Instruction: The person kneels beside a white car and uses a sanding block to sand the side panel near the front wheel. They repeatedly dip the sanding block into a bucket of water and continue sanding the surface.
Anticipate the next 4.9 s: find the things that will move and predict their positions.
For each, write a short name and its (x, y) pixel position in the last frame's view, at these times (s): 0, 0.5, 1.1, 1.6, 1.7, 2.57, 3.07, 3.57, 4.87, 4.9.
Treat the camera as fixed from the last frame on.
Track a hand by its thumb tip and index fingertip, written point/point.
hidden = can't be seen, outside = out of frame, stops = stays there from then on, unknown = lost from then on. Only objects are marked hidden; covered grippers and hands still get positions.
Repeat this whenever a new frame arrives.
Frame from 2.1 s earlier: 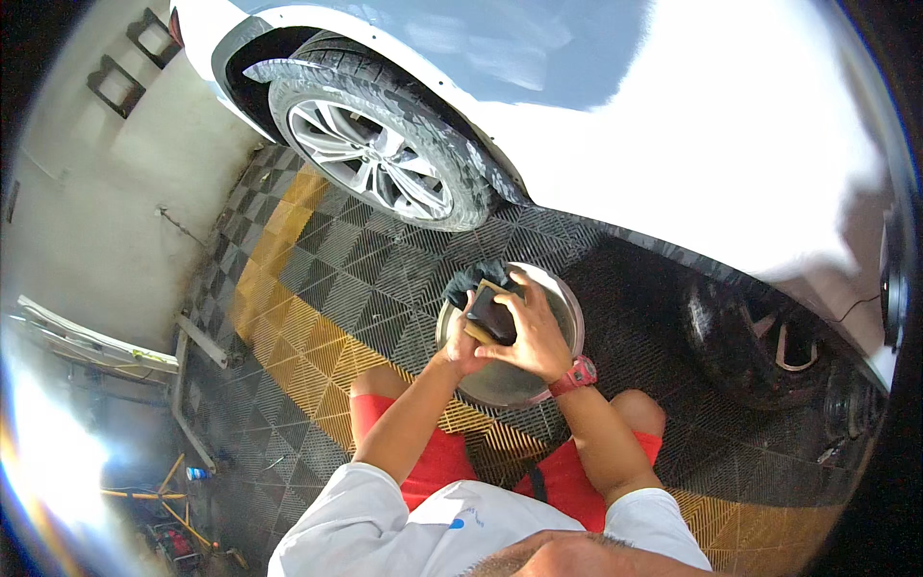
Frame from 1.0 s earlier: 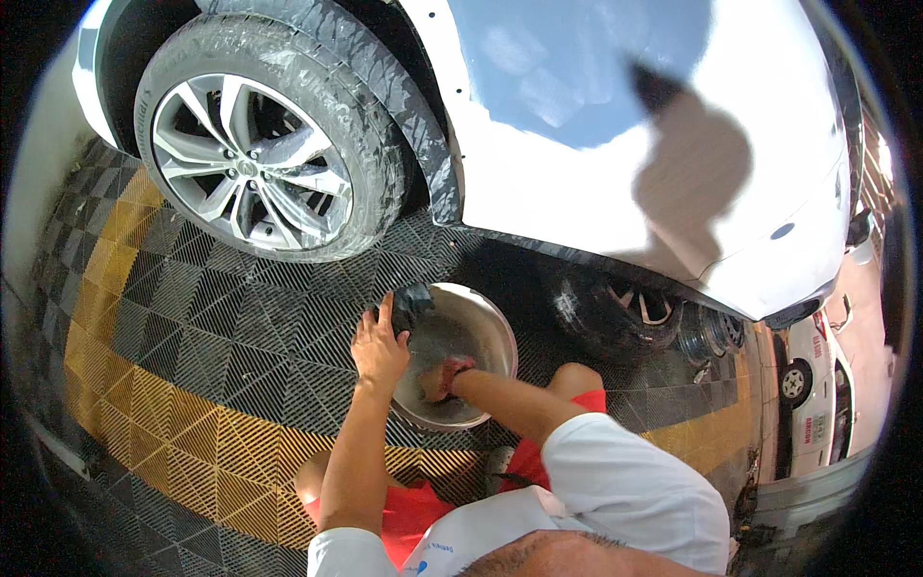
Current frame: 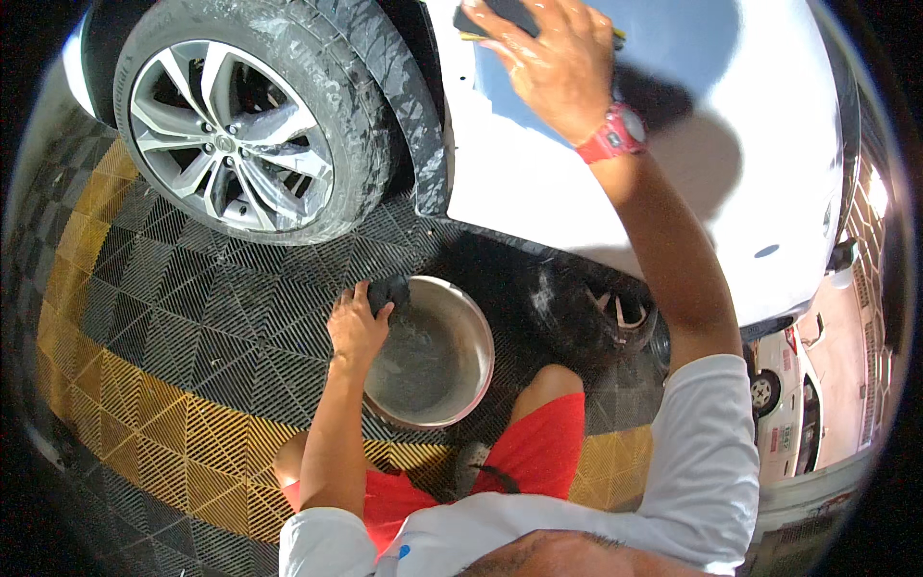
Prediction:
black sanding block with yellow sandpaper: (526, 20) (566, 89) (552, 36) outside (574, 46) (594, 138) (613, 146) (595, 80) (514, 20) (517, 23)
right hand: (498, 39)/(466, 8) (538, 104)/(526, 80) (540, 65)/(516, 29) (528, 8)/outside (578, 71)/(550, 41) (575, 147)/(559, 127) (602, 149)/(582, 127) (595, 114)/(573, 81) (526, 62)/(482, 27) (516, 49)/(473, 12)

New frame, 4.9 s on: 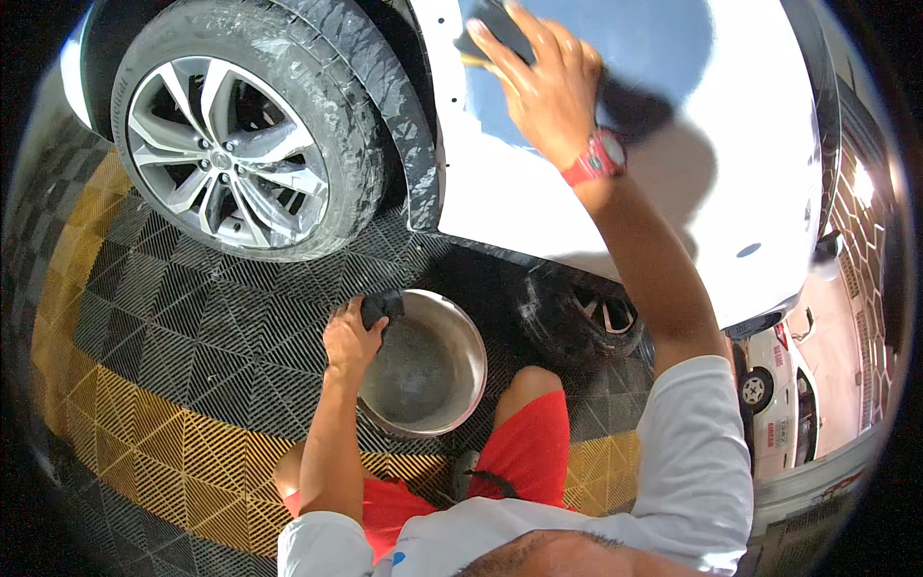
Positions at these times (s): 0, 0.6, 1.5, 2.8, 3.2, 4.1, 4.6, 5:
black sanding block with yellow sandpaper: (512, 42) (565, 104) outside (393, 377) (408, 372) (515, 13) (553, 60) outside
left hand: (384, 322)/(359, 297) (393, 326)/(367, 300) (389, 325)/(358, 292) (410, 383)/(381, 350) (421, 387)/(395, 366) (519, 40)/outside (541, 72)/(558, 32) (554, 10)/outside
right hand: (510, 67)/(472, 31) (559, 105)/(540, 79) outside (438, 297)/(443, 322) (647, 99)/(616, 75) (416, 384)/(420, 368) (432, 375)/(426, 370) (433, 372)/(427, 366)

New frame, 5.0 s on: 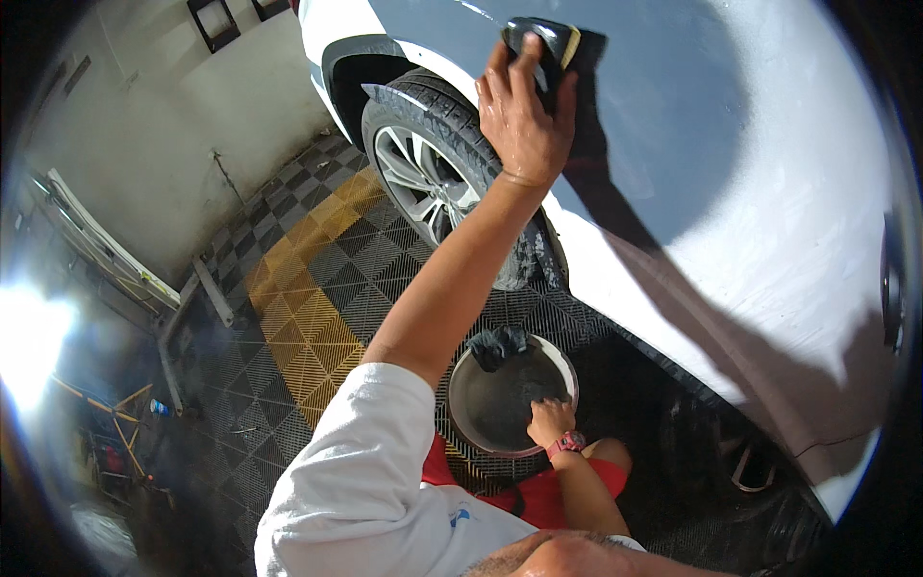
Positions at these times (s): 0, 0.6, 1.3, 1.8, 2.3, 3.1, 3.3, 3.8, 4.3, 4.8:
black sanding block with yellow sandpaper: (538, 58) (369, 2) (363, 8) (384, 13) (441, 40) (459, 21) (369, 4) (455, 20) (491, 34) (531, 43)
left hand: (571, 76)/(526, 37) outside outside/(347, 3) (396, 3)/(370, 13) (464, 40)/(418, 44) (468, 18)/(424, 8) outside/(355, 9) (489, 15)/(440, 3) (522, 46)/(466, 25) (560, 64)/(507, 21)

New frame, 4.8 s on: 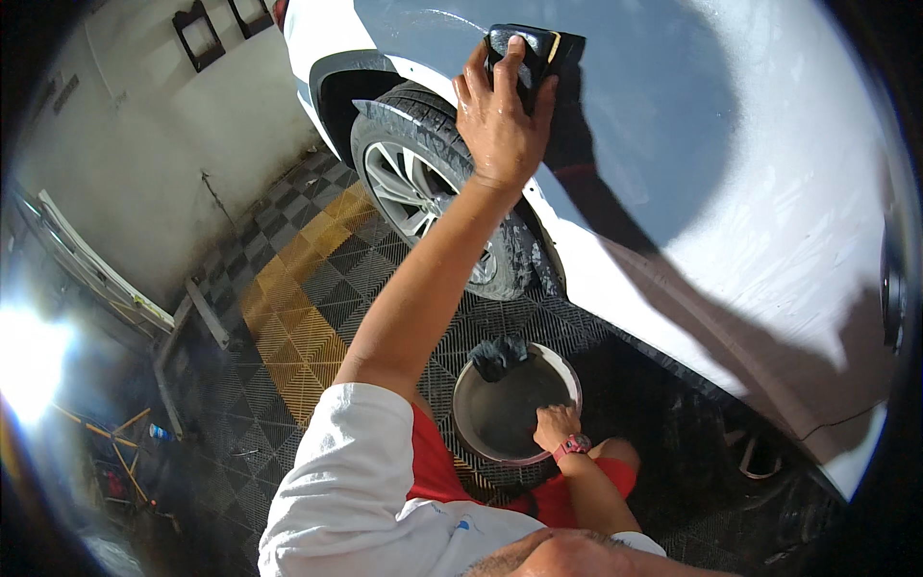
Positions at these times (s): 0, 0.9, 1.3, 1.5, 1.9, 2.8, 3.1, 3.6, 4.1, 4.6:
black sanding block with yellow sandpaper: (522, 59) (564, 165) (516, 134) (509, 128) (506, 121) (391, 36) (412, 38) (345, 22) (436, 36) (435, 48)
left hand: (551, 79)/(499, 37) (579, 181)/(534, 148) (543, 142)/(490, 128) (533, 135)/(489, 125) (527, 124)/(481, 107) (406, 29)/(372, 39) (437, 28)/(387, 29) (356, 13)/(329, 27) (465, 34)/(421, 26) (460, 54)/(413, 50)

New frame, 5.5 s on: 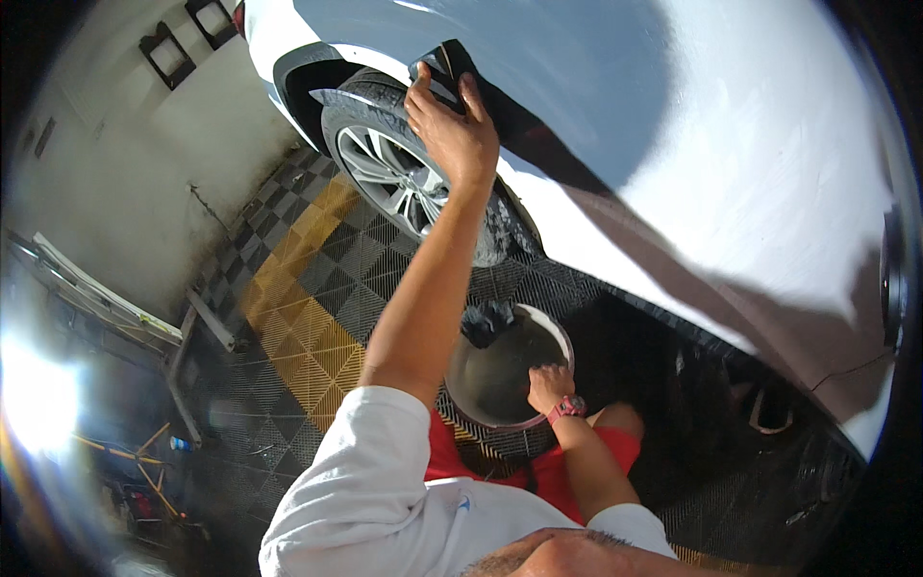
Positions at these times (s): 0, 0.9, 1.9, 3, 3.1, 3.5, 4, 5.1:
black sanding block with yellow sandpaper: (441, 75) (467, 98) (542, 71) outside outside outside outside (555, 191)
left hand: (469, 80)/(426, 74) (485, 107)/(437, 88) (550, 78)/(520, 34) outside outside outside (469, 14)/outside (560, 220)/(552, 168)

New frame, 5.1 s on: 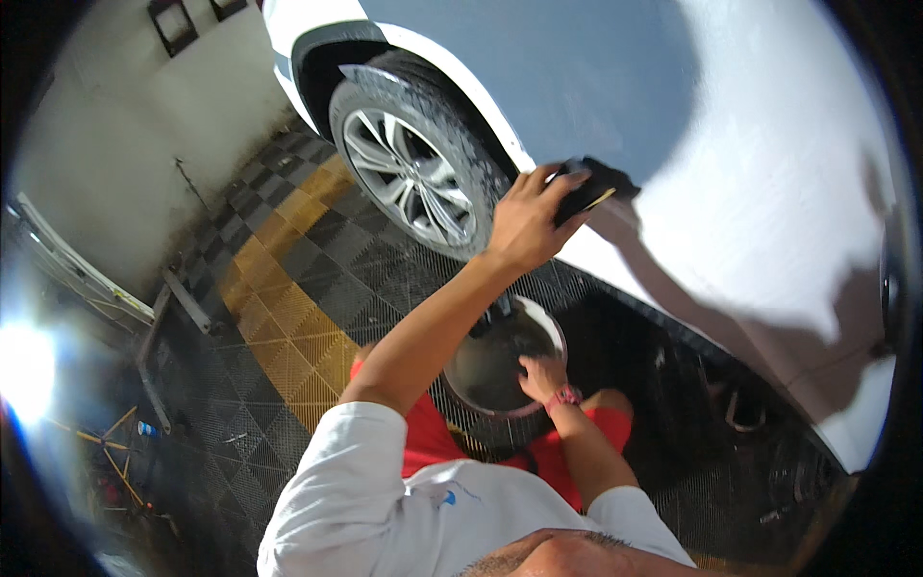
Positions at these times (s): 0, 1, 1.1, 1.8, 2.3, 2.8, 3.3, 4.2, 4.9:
black sanding block with yellow sandpaper: (581, 190) (513, 373) (523, 374) (512, 345) (515, 350) (554, 259) (614, 60) (644, 116) (642, 74)
left hand: (582, 217)/(582, 170) (503, 383)/(519, 362) (509, 382)/(525, 362) (527, 333)/(522, 314) (510, 317)/(518, 318) (495, 315)/(483, 285) (498, 320)/(481, 296) stops
right hand: (517, 376)/(523, 363) (496, 37)/(502, 29) (498, 3)/outside (530, 276)/(551, 245) (509, 347)/(532, 348) (511, 390)/(519, 378) (606, 83)/(584, 42) (647, 164)/(627, 129) (646, 112)/(622, 81)

